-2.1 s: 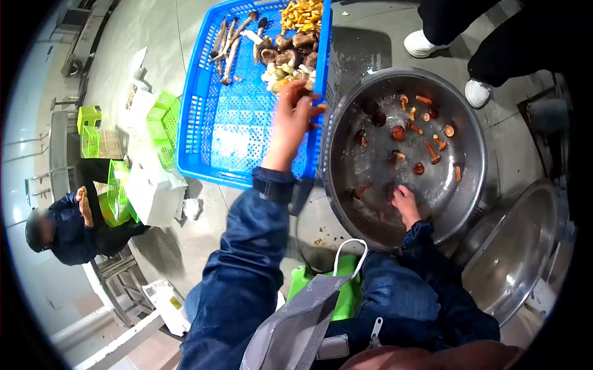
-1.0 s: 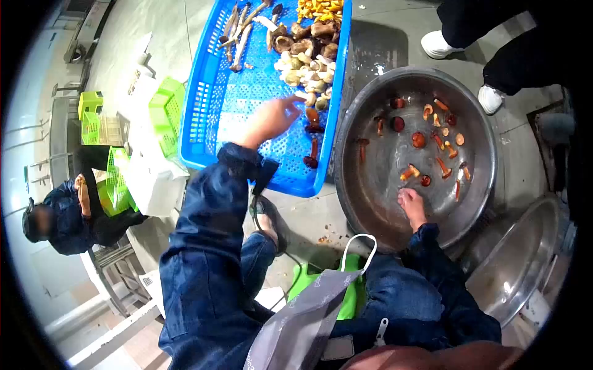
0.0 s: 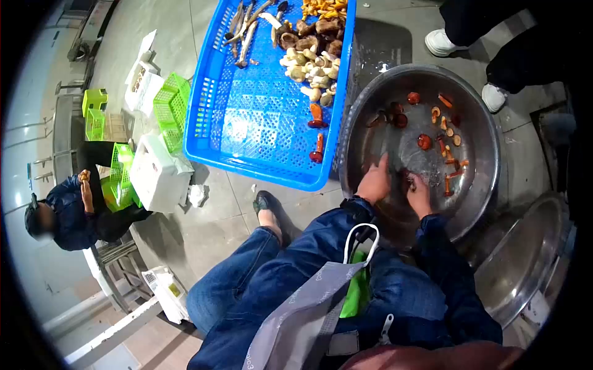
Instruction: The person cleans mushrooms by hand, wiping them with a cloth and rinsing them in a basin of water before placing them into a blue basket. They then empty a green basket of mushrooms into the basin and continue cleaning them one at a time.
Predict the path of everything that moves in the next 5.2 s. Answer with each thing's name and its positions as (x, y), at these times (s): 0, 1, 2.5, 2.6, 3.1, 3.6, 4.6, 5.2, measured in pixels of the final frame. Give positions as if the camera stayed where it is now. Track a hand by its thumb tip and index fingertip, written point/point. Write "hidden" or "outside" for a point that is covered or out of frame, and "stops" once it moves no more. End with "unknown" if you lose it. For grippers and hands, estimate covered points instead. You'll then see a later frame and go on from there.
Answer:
left hand: (390, 180)/(388, 156) (394, 188)/(391, 185) (273, 68)/(272, 63) (270, 66)/(273, 62) (267, 62)/(272, 62) (271, 64)/(273, 63) (278, 66)/(276, 59) (280, 66)/(274, 57)
right hand: (409, 186)/(410, 175) (410, 180)/(412, 174) (408, 185)/(409, 186) stops

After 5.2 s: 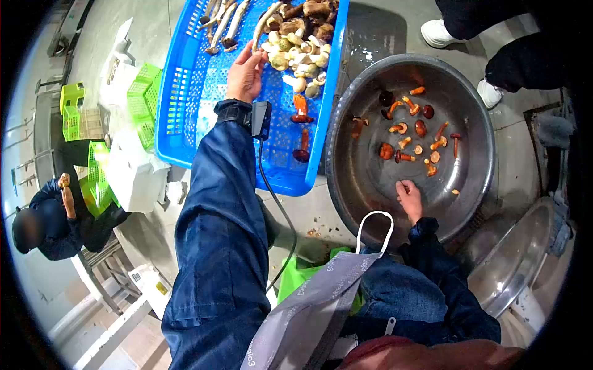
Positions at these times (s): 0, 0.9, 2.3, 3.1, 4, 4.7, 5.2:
dark red-capped mushroom: hidden hidden (371, 180) (378, 176) (375, 158) (279, 122) (284, 130)
left hand: (260, 53)/(253, 42) (382, 174)/(381, 169) (367, 163)/(369, 161) (376, 161)/(383, 167) (385, 161)/(380, 155) (287, 135)/(274, 117) (294, 141)/(282, 121)
right hand: (397, 184)/(399, 183) (377, 195)/(375, 176) (379, 149)/(382, 134) (387, 172)/(382, 164) (382, 174)/(382, 150) (374, 180)/(371, 178) (372, 202)/(371, 200)

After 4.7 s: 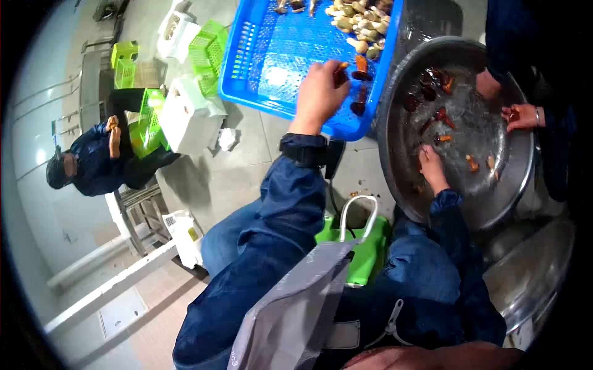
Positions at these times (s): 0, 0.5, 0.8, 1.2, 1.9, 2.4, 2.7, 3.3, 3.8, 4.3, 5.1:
dark red-capped mushroom: (341, 73) (344, 84) stops
handful of red and orange mushrooms: hidden hidden hidden (417, 131) (415, 139) (417, 150) (421, 149) (422, 154) (429, 147) (425, 153) (431, 154)
left hand: (347, 84)/(337, 67) (353, 94)/(343, 75) (355, 97)/(344, 67) (365, 98)/(353, 66) (414, 127)/(419, 132) (417, 135)/(417, 142) (426, 138)/(427, 140) (425, 146)/(427, 142) (435, 155)/(433, 146) (432, 146)/(433, 148) (430, 133)/(440, 139)
right hand: (421, 153)/(419, 151) (416, 176)/(415, 174) (434, 146)/(434, 143) (416, 145)/(420, 132) (421, 123)/(422, 111) (423, 146)/(427, 135) (437, 149)/(442, 127) (434, 145)/(433, 145) (467, 137)/(471, 134) (441, 144)/(440, 146) (442, 142)/(440, 130)

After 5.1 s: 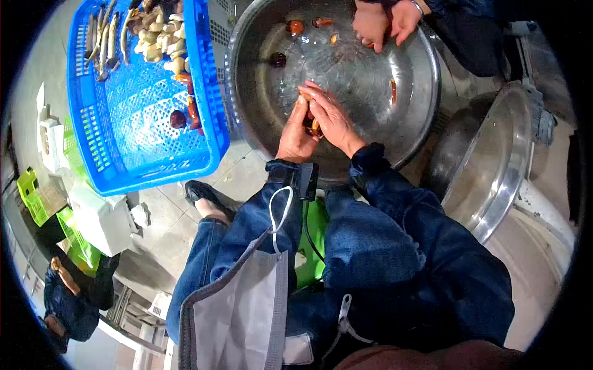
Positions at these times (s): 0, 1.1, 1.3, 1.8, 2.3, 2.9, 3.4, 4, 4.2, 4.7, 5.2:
handful of red and orange mushrooms: (311, 118) (185, 96) stops
small bunch of red caps and orange mushroom pieces: hidden hidden hidden (297, 75) (289, 93) (280, 113) (301, 124) (302, 104) (305, 100) (303, 110) (305, 125)
left hand: (296, 100)/(312, 98) (175, 97)/(168, 87) (175, 102)/(168, 90) (291, 92)/(286, 85) (268, 112)/(280, 122) (284, 104)/(287, 105) (296, 111)/(300, 114) (292, 106)/(297, 98) (294, 108)/(295, 95) (302, 104)/(302, 103) (303, 110)/(307, 112)
right hand: (313, 103)/(304, 91) (376, 94)/(390, 83) (352, 90)/(354, 83) (303, 77)/(297, 73) (262, 64)/(272, 37) (293, 110)/(288, 103) (358, 61)/(363, 50) (322, 92)/(320, 104) (322, 97)/(319, 107) (317, 112)/(314, 112) (333, 83)/(335, 65)

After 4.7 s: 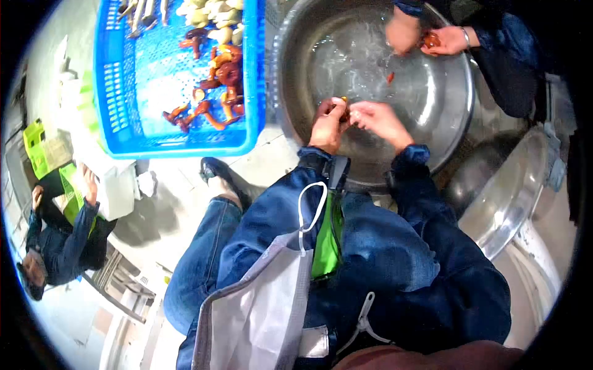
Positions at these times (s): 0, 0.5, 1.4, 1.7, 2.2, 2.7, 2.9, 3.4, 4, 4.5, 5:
small bunch of red caps and orange mushroom pieces: (339, 108) (337, 123) (340, 119) (348, 118) (364, 109) (200, 51) (200, 62) stops
small brown mushroom cap: (199, 94) (199, 94) (199, 94) (199, 94) (199, 94) (199, 94) (199, 94) (148, 93) (153, 88) (159, 84) hidden
small reddish-brown mushroom: hidden hidden hidden hidden hidden hidden hidden hidden (149, 55) (149, 55) (162, 52)
left hand: (341, 102)/(341, 100) (340, 108)/(343, 111) (336, 109)/(340, 104) (345, 106)/(350, 109) (377, 105)/(372, 99) (202, 50)/(198, 37) (187, 57)/(178, 35) (198, 93)/(183, 82) (140, 124)/(136, 116) (172, 87)/(164, 77) (171, 54)/(164, 47)
right hand: (355, 113)/(351, 113) (374, 88)/(380, 71) (366, 107)/(361, 101) (357, 112)/(363, 81) (366, 113)/(365, 104) (363, 116)/(363, 104) (365, 116)/(365, 102) (364, 117)/(362, 102) stops

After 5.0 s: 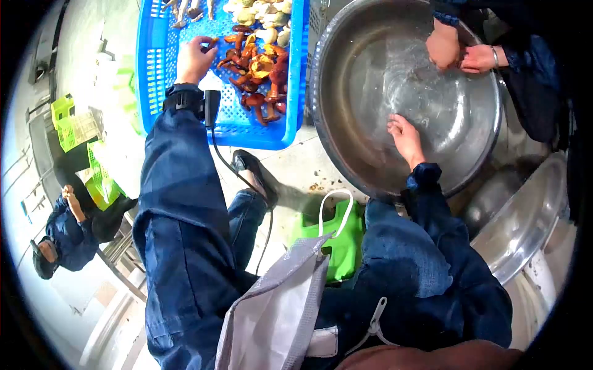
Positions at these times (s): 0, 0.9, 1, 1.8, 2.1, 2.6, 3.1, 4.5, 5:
left hand: (216, 47)/(210, 40) (265, 44)/(258, 31) (257, 45)/(248, 31) (266, 117)/(240, 98) (220, 126)/(207, 103) (150, 270)/(152, 262) (213, 299)/(214, 292) (222, 304)/(223, 298) (220, 305)/(221, 299)
right hand: (394, 127)/(392, 117) (390, 127)/(387, 117) (390, 127)/(387, 117) (387, 124)/(384, 116) (391, 125)/(388, 113) (403, 160)/(399, 143) (423, 210)/(421, 189) (418, 207)/(415, 190) (412, 208)/(409, 191)

